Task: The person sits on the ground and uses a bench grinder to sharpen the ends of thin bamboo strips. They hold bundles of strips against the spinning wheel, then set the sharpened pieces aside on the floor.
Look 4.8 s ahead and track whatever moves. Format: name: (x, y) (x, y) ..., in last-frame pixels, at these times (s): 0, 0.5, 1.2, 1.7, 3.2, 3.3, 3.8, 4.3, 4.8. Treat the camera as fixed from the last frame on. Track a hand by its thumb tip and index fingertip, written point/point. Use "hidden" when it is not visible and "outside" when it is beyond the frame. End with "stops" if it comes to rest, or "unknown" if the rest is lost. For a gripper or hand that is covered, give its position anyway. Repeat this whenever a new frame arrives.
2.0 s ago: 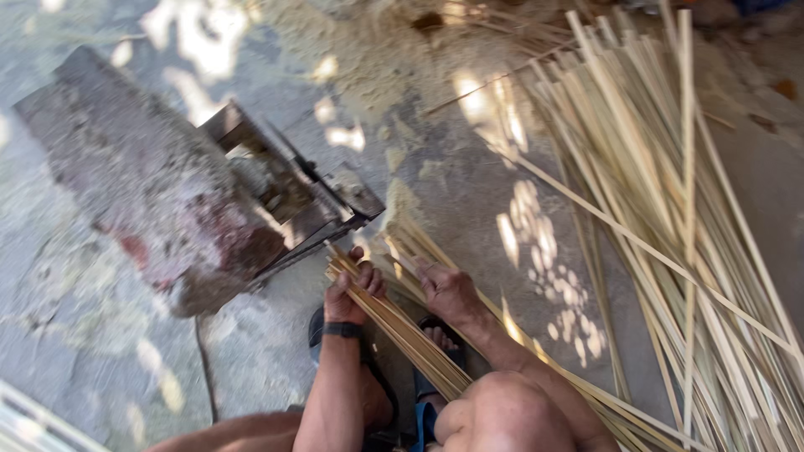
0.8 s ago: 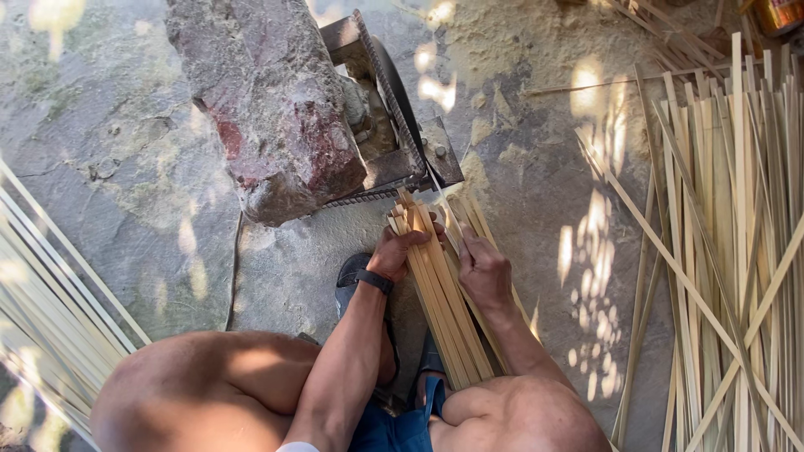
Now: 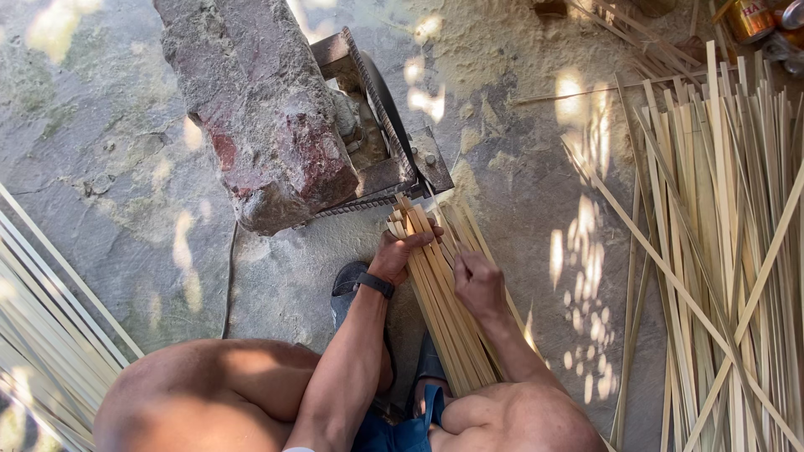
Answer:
right hand: (457, 258)/(455, 246) (462, 249)/(463, 239) (446, 230)/(446, 217) (452, 251)/(453, 238) (459, 271)/(461, 254) (453, 256)/(452, 242) (458, 247)/(456, 233) (439, 224)/(439, 215) (453, 266)/(451, 254)

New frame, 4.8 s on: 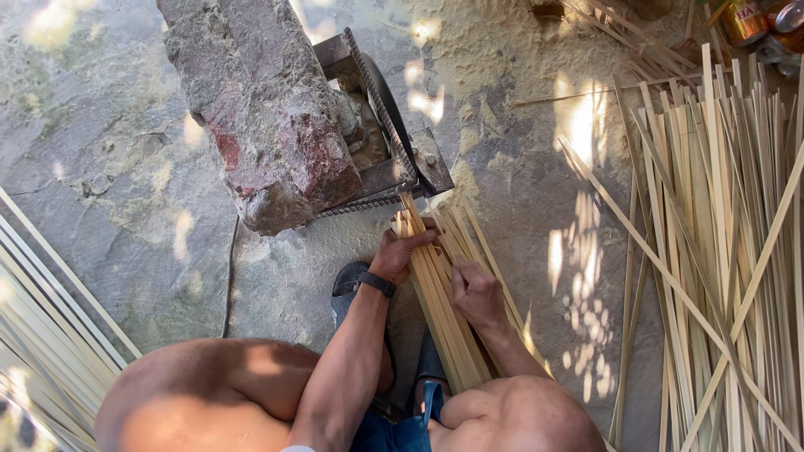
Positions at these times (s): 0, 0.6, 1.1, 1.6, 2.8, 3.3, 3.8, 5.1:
right hand: (455, 266)/(453, 253) (463, 266)/(473, 243) (438, 223)/(441, 208) (452, 245)/(451, 239) (461, 253)/(463, 239) (437, 217)/(438, 207) (457, 256)/(456, 241) (464, 259)/(467, 246)

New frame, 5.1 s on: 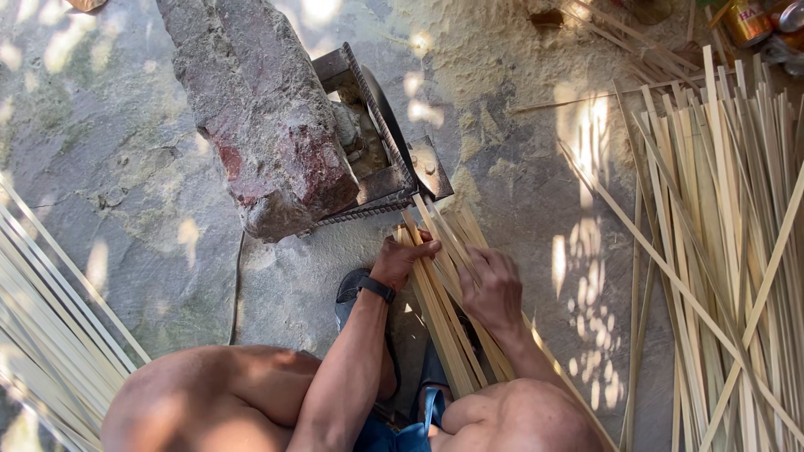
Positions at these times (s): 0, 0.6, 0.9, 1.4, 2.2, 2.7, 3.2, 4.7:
right hand: (461, 262)/(464, 248) (439, 229)/(440, 221) (456, 271)/(458, 255) (448, 239)/(450, 230) (440, 232)/(439, 217) (449, 237)/(448, 231) (451, 287)/(461, 262) (453, 268)/(460, 249)

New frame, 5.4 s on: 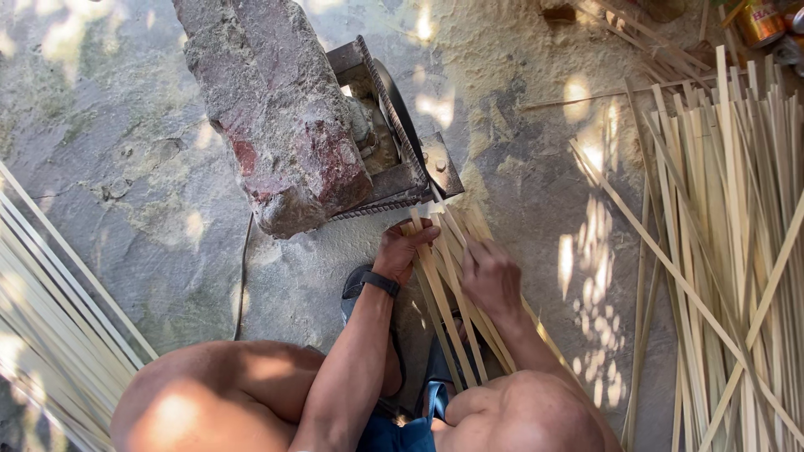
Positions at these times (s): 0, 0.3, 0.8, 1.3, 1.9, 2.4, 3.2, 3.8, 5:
left hand: (434, 230)/(430, 224) (435, 237)/(434, 222) (439, 234)/(437, 230) (437, 235)/(434, 227) (438, 231)/(438, 226) (434, 234)/(436, 225) (438, 237)/(440, 235) (419, 213)/(421, 225) (457, 274)/(455, 275)
right hand: (463, 248)/(465, 236) (458, 248)/(458, 241) (463, 264)/(472, 249) (446, 221)/(447, 204) (456, 238)/(457, 220) (448, 229)/(448, 212) (454, 237)/(455, 222) (455, 233)/(452, 219) (478, 318)/(484, 312)

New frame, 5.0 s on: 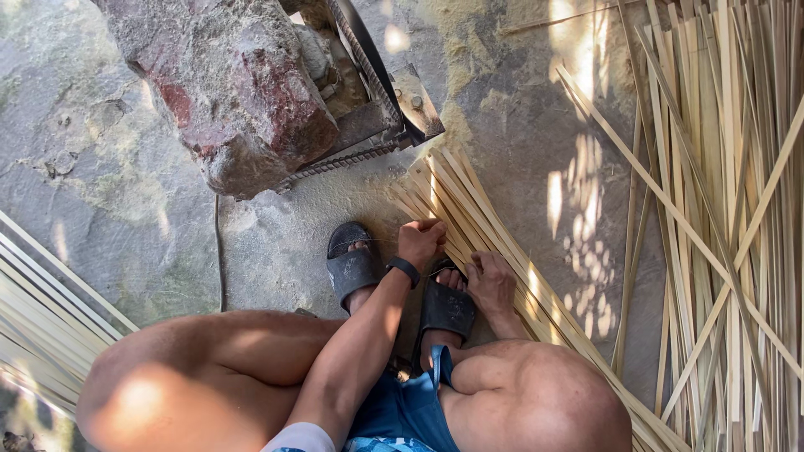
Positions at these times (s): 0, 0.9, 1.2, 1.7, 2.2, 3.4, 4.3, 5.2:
pile of pointed bamboo strips: (534, 301) (534, 301) (534, 301) (534, 301) (534, 301) (591, 329) (571, 319) (571, 319)
thick bundle of bamboo strips: hidden hidden hidden hidden hidden hidden (759, 240) (697, 226)
single bamboo strip: (471, 257) (469, 220) (465, 209) (461, 208) (490, 237) hidden hidden hidden
left hand: (445, 222)/(443, 223) (440, 175)/(445, 172) (434, 159)/(444, 166) (433, 160)/(441, 159) (459, 194)/(461, 174) (523, 215)/(503, 188) (580, 249)/(582, 237) (745, 224)/(726, 190)
right hand: (470, 265)/(476, 258) (468, 230)/(467, 211) (453, 204)/(450, 184) (456, 210)/(453, 188) (493, 261)/(489, 243) (538, 296)/(587, 260) (731, 275)/(768, 279) (688, 329)/(730, 303)

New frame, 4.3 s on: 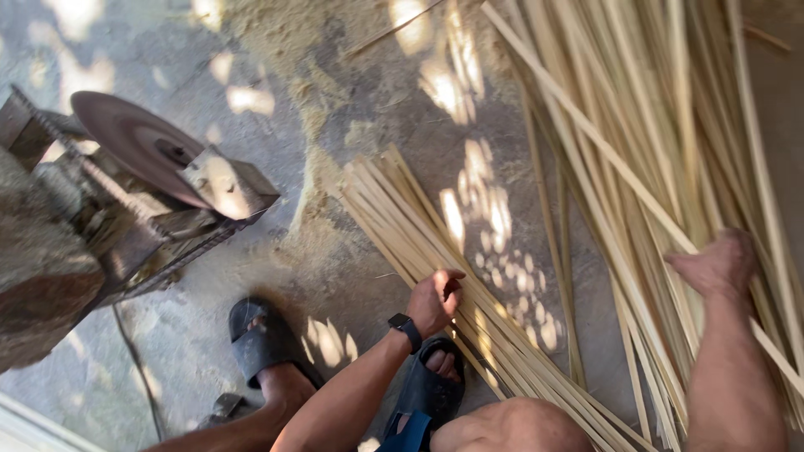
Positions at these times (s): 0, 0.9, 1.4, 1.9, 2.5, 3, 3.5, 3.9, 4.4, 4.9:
thick bundle of bamboo strips: (691, 213) (562, 249) (498, 256) (500, 215) (331, 244) outside outside (468, 451) (304, 399) (300, 363)
left hand: (458, 290)/(462, 273) (582, 257)/(579, 202) (511, 263)/(525, 225) (526, 220)/(525, 178) unknown
right hand: (667, 261)/(712, 256) (590, 362)/(633, 321) (628, 239)/(645, 224) (540, 324)/(581, 270) (780, 391)/outside (763, 253)/outside (542, 183)/(735, 30) outside outside (282, 333)/(280, 317)

